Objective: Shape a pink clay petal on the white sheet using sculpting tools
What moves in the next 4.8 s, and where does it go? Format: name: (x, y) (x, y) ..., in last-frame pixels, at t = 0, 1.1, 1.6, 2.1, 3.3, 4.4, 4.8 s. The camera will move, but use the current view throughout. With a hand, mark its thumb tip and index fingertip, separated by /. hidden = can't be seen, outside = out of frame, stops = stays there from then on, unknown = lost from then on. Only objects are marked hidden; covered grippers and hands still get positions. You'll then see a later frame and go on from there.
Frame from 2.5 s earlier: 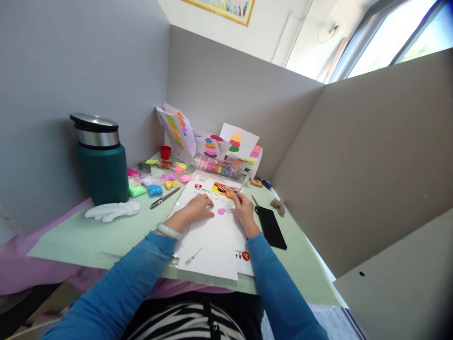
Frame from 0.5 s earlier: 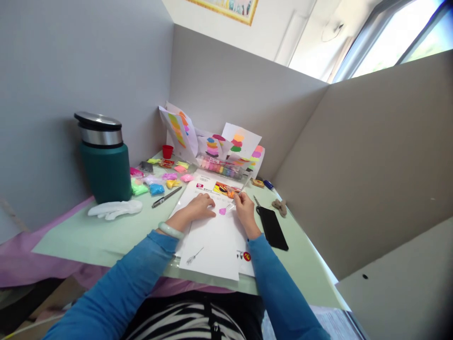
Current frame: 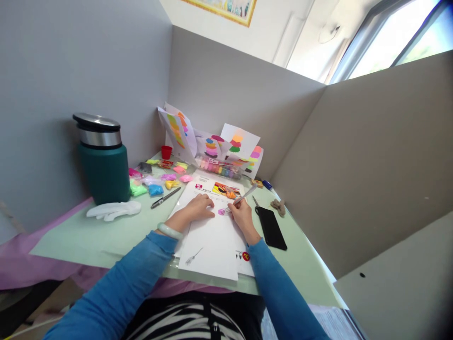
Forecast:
metal fork: (239, 199) (232, 192) (215, 190) (234, 188) hidden (230, 190) (232, 189)
right hand: (230, 204)/(234, 204) (225, 200)/(226, 200) (217, 200)/(217, 202) (228, 188)/(227, 193) unknown

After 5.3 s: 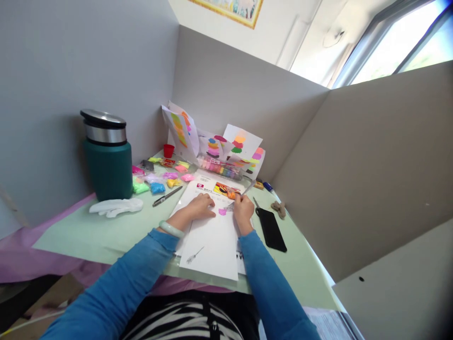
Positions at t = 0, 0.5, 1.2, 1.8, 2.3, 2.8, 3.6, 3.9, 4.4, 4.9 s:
metal fork: (241, 195) (240, 192) (228, 189) (216, 194) (237, 191) (226, 190) (245, 193) (241, 193) stops
right hand: (239, 194)/(236, 201) (238, 192)/(235, 198) (225, 193)/(222, 197) (217, 199)/(216, 206) (234, 195)/(231, 202) (222, 197)/(221, 205) (241, 193)/(239, 201) (236, 194)/(234, 202) (234, 192)/(229, 197) (236, 194)/(232, 201)

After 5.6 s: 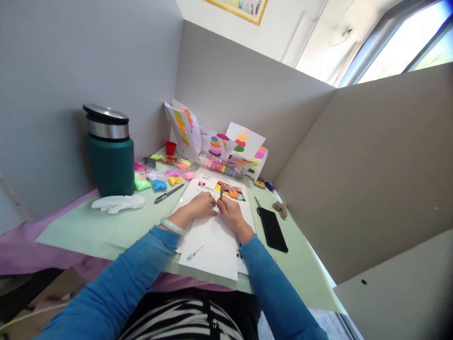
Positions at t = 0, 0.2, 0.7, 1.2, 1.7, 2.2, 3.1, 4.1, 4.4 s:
metal fork: (222, 195) (233, 193) (248, 194) (245, 196) (242, 198) stops
right hand: (220, 201)/(219, 208) (228, 199)/(225, 206) (245, 191)/(243, 200) unknown

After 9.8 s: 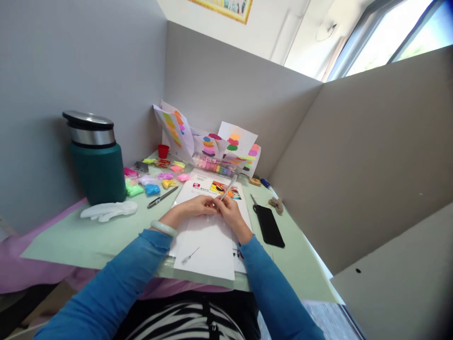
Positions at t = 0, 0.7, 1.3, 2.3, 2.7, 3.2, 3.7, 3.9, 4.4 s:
metal fork: (225, 194) (207, 195) (207, 192) (203, 193) (207, 194) (204, 193) (202, 192) (205, 192) (207, 194)
left hand: (217, 213)/(218, 212) (214, 204)/(209, 200) (215, 206)/(214, 203) (207, 203)/(208, 202) (212, 204)/(212, 203) (208, 202)/(209, 201) (206, 202)/(207, 201) (210, 202)/(211, 202) (212, 204)/(213, 204)
right hand: (215, 200)/(214, 202) (230, 209)/(224, 209) (229, 209)/(223, 210) (228, 214)/(224, 212) stops

